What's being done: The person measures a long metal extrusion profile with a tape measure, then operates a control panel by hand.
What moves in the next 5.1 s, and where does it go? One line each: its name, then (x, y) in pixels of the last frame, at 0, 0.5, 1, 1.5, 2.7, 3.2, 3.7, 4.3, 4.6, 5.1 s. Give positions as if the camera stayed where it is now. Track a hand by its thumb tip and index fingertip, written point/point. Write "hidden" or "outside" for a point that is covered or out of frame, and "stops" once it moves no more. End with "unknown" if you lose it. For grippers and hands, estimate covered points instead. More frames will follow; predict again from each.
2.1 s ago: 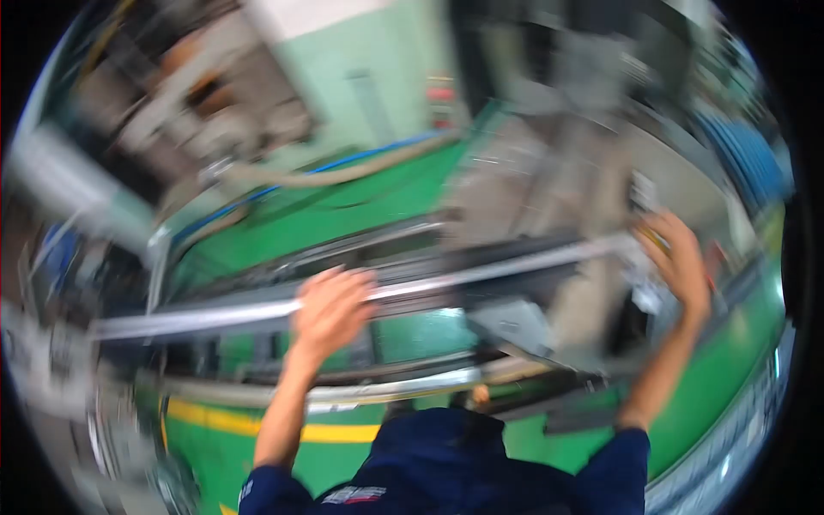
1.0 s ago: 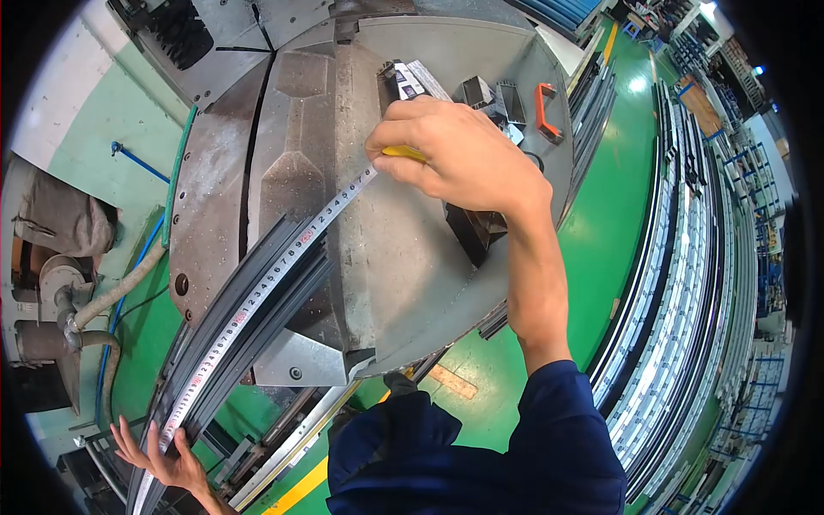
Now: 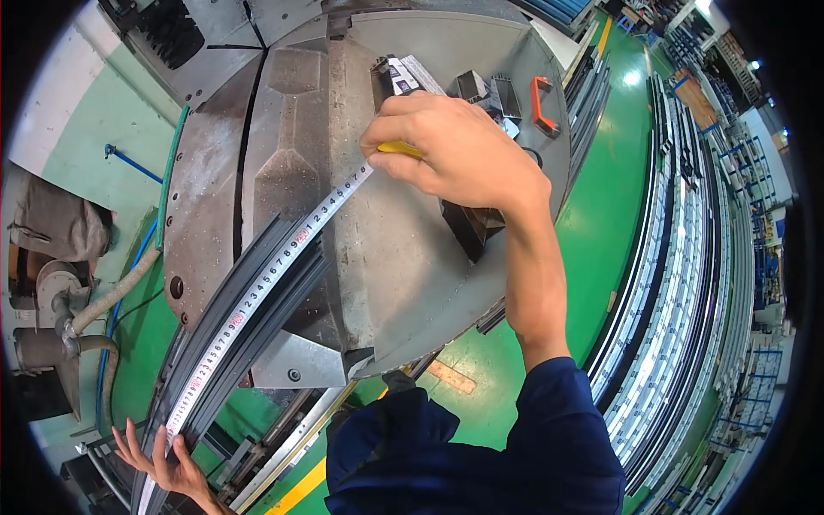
yellow tape measure: (398, 148) (397, 147) (385, 138) stops
right hand: (385, 155)/(383, 147) (385, 153)/(383, 146) (375, 147)/(369, 137) stops

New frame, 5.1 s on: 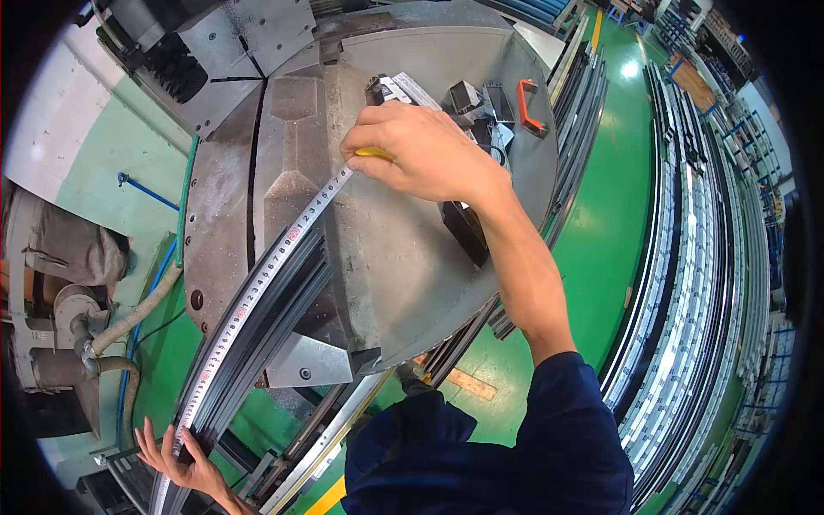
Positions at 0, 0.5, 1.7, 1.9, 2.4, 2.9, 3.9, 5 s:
yellow tape measure: (373, 152) (373, 153) (373, 152) (373, 152) (333, 182) (324, 197) (376, 155) (362, 155)
left hand: (176, 431)/(172, 427) (177, 433)/(172, 427) (179, 433)/(174, 423) (180, 432)/(174, 423) (194, 434)/(178, 425) (180, 451)/(173, 443) (178, 443)/(171, 442) (176, 440)/(169, 439)
right hand: (360, 160)/(358, 151) (362, 160)/(360, 151) (363, 160)/(360, 153) (360, 164)/(360, 153) (377, 151)/(372, 139) (376, 151)/(374, 140) (365, 165)/(362, 155) (372, 165)/(371, 160)

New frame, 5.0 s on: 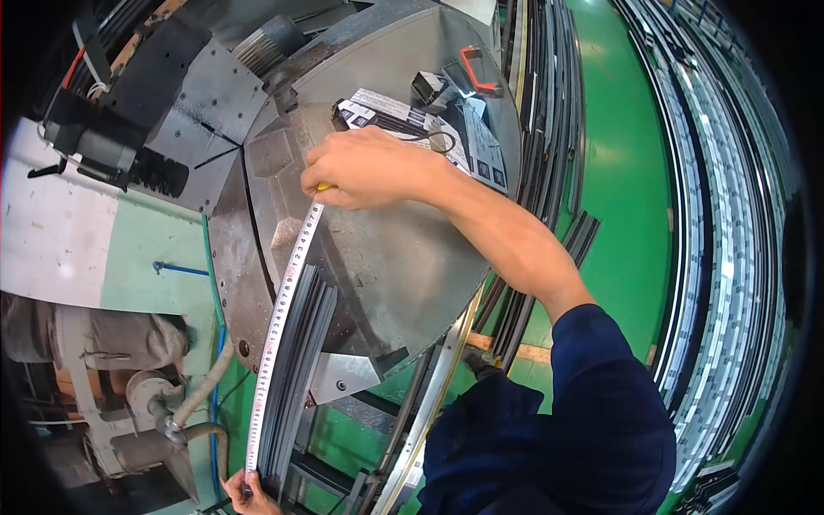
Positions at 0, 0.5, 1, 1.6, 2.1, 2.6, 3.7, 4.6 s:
left hand: (248, 471)/(242, 471) (247, 472)/(243, 473) (248, 473)/(243, 473) (254, 474)/(245, 470) (265, 473)/(250, 466) (261, 472)/(250, 464) (263, 473)/(250, 464) (252, 473)/(246, 470)

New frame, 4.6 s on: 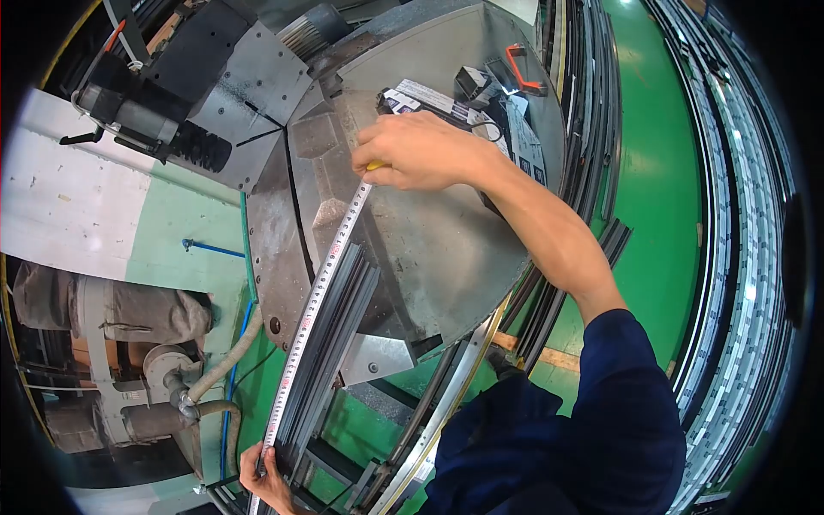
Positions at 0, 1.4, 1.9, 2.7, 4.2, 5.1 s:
yellow tape measure: (376, 165) (332, 200) (305, 252) hidden outside outside
left hand: (269, 450)/(262, 447) (270, 449)/(233, 440) (267, 455)/(238, 449) outside outside outside
right hand: (373, 175)/(376, 171) (359, 186)/(361, 176) (368, 175)/(366, 166) outside outside outside

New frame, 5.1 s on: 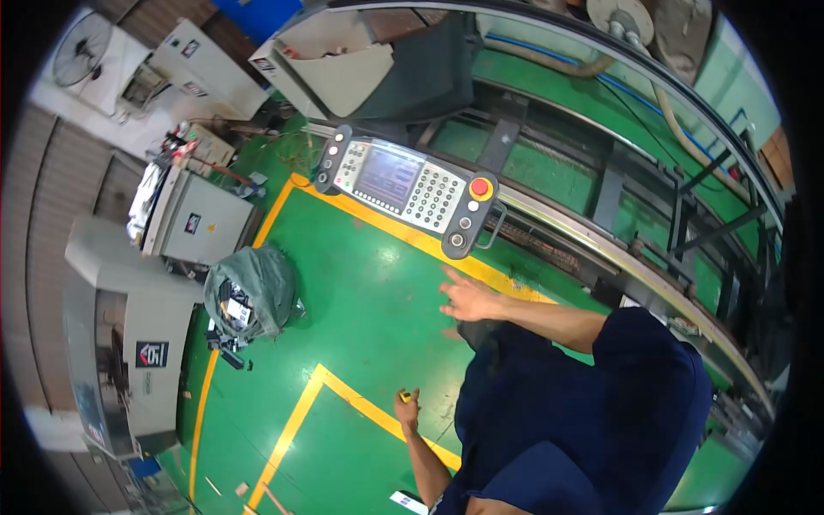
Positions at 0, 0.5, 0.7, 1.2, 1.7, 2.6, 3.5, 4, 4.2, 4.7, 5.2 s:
yellow tape measure: (406, 397) (343, 323) (323, 297) (284, 241) (318, 290) (326, 270) (330, 289) (330, 287) hidden hidden hidden
left hand: (417, 390)/(408, 390) (372, 351)/(368, 350) (338, 318)/(334, 316) (294, 241)/(291, 240) (324, 288)/(325, 283) (330, 278)/(331, 271) (331, 290)/(337, 286) (333, 292)/(336, 285) (333, 293)/(334, 286) (330, 297)/(332, 289) (329, 303)/(331, 295)
right hand: (445, 312)/(446, 293) (414, 254)/(422, 244) (404, 247)/(415, 244) (398, 228)/(415, 228) (397, 220)/(407, 227) (386, 242)/(396, 238) (396, 231)/(405, 236) (383, 246)/(393, 243) (365, 231)/(373, 227) (350, 234)/(357, 228) (359, 221)/(360, 213)

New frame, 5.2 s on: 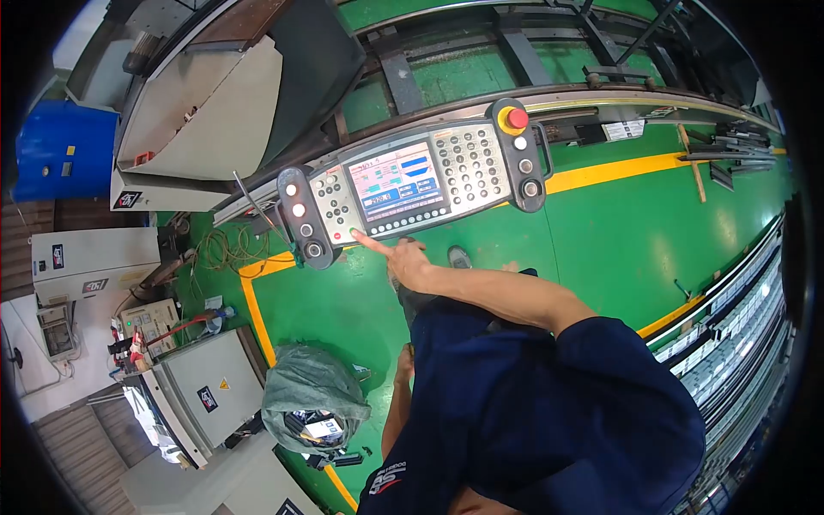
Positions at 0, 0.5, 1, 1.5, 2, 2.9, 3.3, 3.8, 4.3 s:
yellow tape measure: hidden (397, 343) (370, 302) (496, 273) (539, 119) hidden hidden hidden hidden
green-handled air gun with long nozzle: (276, 228) (276, 228) (276, 228) (276, 228) (276, 228) (279, 249) (300, 226) hidden hidden
left hand: (421, 354)/(413, 345) (408, 348)/(396, 329) (359, 304)/(354, 270) (459, 284)/(463, 258) (378, 377)/(380, 379) (356, 400)/(358, 397) (360, 414)/(366, 412) unknown
right hand: (402, 258)/(390, 249) (371, 287)/(371, 278) (460, 285)/(453, 286) (572, 242)/(565, 210) (518, 120)/(519, 85) (269, 259)/(282, 245) (298, 240)/(303, 225) unknown

